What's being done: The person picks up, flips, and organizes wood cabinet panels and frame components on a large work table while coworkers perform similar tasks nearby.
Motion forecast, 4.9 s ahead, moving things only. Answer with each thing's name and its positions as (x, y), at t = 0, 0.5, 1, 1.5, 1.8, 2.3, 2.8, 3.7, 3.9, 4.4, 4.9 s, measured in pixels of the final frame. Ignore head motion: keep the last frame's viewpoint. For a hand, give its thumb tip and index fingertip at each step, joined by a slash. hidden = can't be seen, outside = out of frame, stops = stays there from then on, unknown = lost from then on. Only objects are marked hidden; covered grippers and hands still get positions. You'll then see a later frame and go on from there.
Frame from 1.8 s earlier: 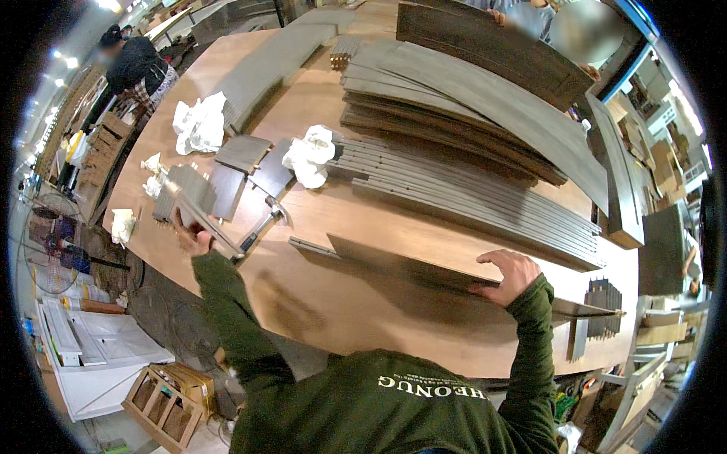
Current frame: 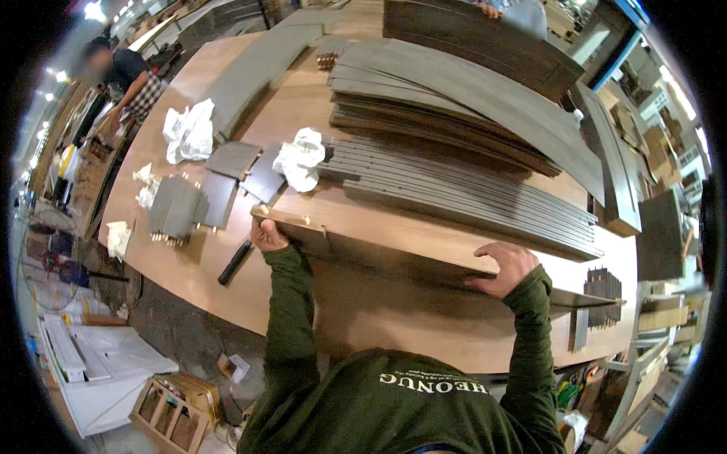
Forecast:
gray cabinet door panel with partial frame: (429, 272) (419, 271) (424, 277) (472, 310) (474, 299) (485, 290) (497, 316) (517, 308) (518, 309) (526, 286) (525, 286)
short gray rail with dowels: (291, 232) (287, 242) (281, 248) (314, 259) (313, 255) (309, 252) (333, 292) hidden hidden hidden hidden
long gray grooved stile: (477, 218) (477, 218) (477, 218) (477, 218) (477, 218) (477, 218) (477, 218) (487, 230) (482, 231) (506, 188) (530, 207)
left hand: (265, 222)/(265, 214) (250, 203)/(259, 215) (259, 211)/(264, 215) (316, 284)/(320, 251) (319, 266)/(319, 243) (326, 237)/(326, 212) (327, 236)/(328, 203) (428, 242)/(448, 216) (425, 241)/(438, 213) (407, 211)/(422, 174) (436, 217)/(471, 174)
right hand: (471, 280)/(483, 254) (476, 283)/(484, 255) (472, 287)/(479, 257) (453, 292)/(464, 261) (454, 290)/(468, 258) (454, 287)/(466, 253) (456, 321)/(463, 301) (452, 319)/(453, 305) (451, 315)/(454, 300) (448, 291)/(461, 271) (461, 281)/(468, 254)

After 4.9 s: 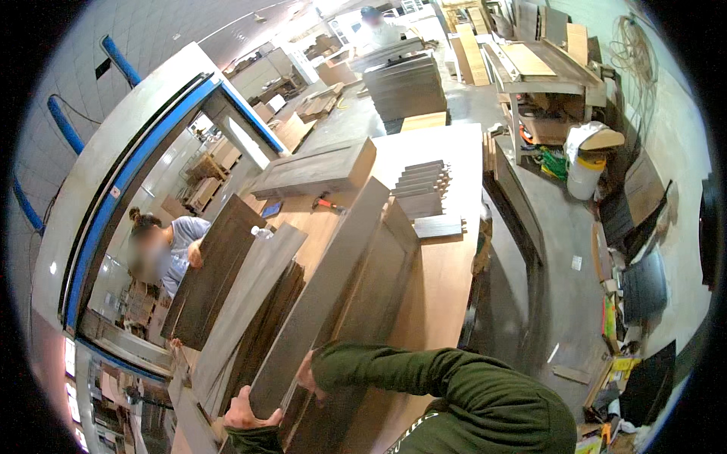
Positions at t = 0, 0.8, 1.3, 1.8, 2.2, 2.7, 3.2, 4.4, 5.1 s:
gray cabinet door panel with partial frame: (358, 335) (353, 334) (354, 342) (354, 342) (354, 342) (354, 342) (354, 342) (324, 423) outside
long gray grooved stile: (318, 301) (318, 314) (347, 309) (340, 310) (337, 314) (330, 312) (333, 324) (305, 386) (292, 372)
left hand: (275, 408)/(248, 387) (290, 427)/(248, 402) (303, 424)/(265, 402) (298, 425)/(257, 401) (293, 429)/(260, 406) (295, 425)/(264, 397) (308, 428)/(273, 400) outside outside
right hand: (333, 396)/(320, 383) (323, 402)/(304, 392) (407, 201)/(421, 185) (388, 172)/(380, 164) (379, 177)/(377, 177) (371, 165)/(375, 162) (341, 191)/(342, 187) (315, 365)/(303, 349) (293, 410)/(282, 391)

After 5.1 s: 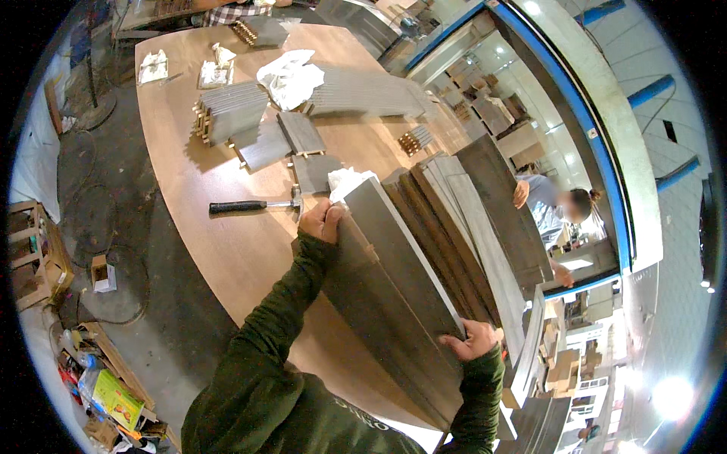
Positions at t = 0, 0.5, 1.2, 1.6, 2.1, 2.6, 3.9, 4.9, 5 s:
gray cabinet door panel with partial frame: (386, 331) (385, 323) (386, 324) (386, 323) (388, 322) (381, 317) (407, 343) (429, 378) (428, 381)
short gray rail with dowels: (338, 247) (340, 246) (342, 249) (342, 250) (346, 250) (340, 253) hidden (413, 304) (415, 308)
long gray grooved stile: (423, 289) (417, 290) (422, 294) (422, 287) (418, 287) (404, 287) (426, 319) (460, 363) (459, 367)
left hand: (337, 205)/(332, 214) (326, 205)/(330, 213) (324, 209)/(331, 216) (324, 210)/(331, 219) (330, 211)/(331, 216) (328, 207)/(331, 216) (487, 242)/(480, 212) (429, 342)/(440, 316) (429, 342)/(439, 317)
right hand: (439, 339)/(455, 331) (436, 343)/(455, 329) (436, 348)/(450, 336) (390, 273)/(407, 246) (396, 272)/(411, 249) (383, 270)/(405, 247) (448, 382)/(462, 369) (573, 408)/(568, 408) (573, 409)/(568, 407)

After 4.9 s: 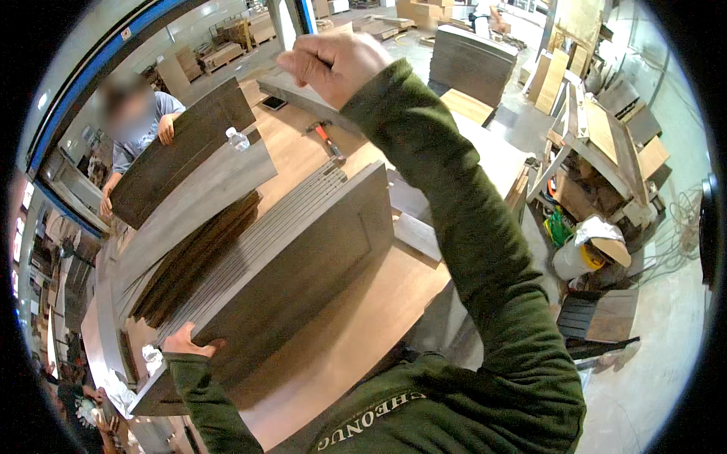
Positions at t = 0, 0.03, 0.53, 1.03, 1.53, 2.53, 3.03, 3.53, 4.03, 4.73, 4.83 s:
gray cabinet door panel with partial frame: (290, 297) (296, 295) (298, 283) (296, 281) (296, 285) (326, 366) (334, 366) (287, 346) (276, 352) (288, 410) (292, 411)
short gray rail with dowels: (165, 400) (168, 394) (168, 392) (168, 394) (166, 405) (227, 436) (215, 439) (158, 442) (161, 430) (177, 453) outside
long gray grooved stile: (270, 259) (278, 256) (273, 249) (272, 247) (272, 251) (357, 396) (368, 392) (299, 370) (283, 364) (269, 392) (273, 385)
left hand: (219, 338)/(197, 324) (219, 338)/(198, 325) (212, 336)/(188, 337) (213, 340)/(188, 338) (205, 352)/(184, 341) (343, 405)/(315, 386) (278, 371)/(249, 351) (206, 395)/(170, 387) (217, 393)/(186, 384) outside/(255, 433) (249, 450)/(228, 403)
right hand: (295, 81)/(305, 86) (301, 79)/(310, 83) (292, 69)/(298, 71) (421, 182)/(424, 182) (385, 214)/(386, 190) (428, 333)/(418, 345) (388, 371)/(388, 371) (317, 386)/(317, 373) (402, 236)/(405, 222) (339, 397)/(333, 393) (354, 406)/(343, 400)

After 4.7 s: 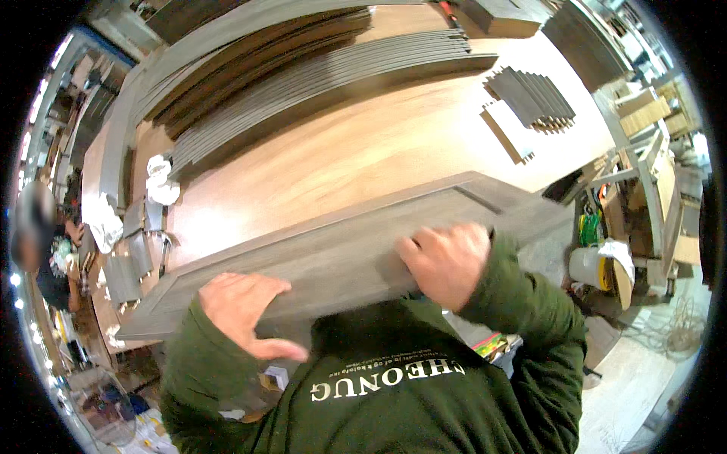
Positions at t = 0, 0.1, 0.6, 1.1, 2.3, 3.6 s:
gray cabinet door panel with partial frame: (346, 259) (340, 264) (328, 268) (264, 214) (264, 238) (393, 117)
short gray rail with dowels: (148, 306) (142, 316) hidden hidden hidden (188, 252)
long gray grooved stile: (329, 225) (327, 221) (313, 225) (273, 231) hidden (398, 159)
left hand: (304, 359)/(279, 286) (278, 313)/(260, 227) (198, 329)/(200, 183) (197, 243)/(164, 226) (165, 284)/(140, 272) (328, 163)/(309, 128)
right hand: (422, 260)/(418, 252) (428, 278)/(417, 266) (422, 281)/(419, 273) (386, 166)/(392, 142) (437, 160)/(437, 137) (531, 87)/(531, 55)

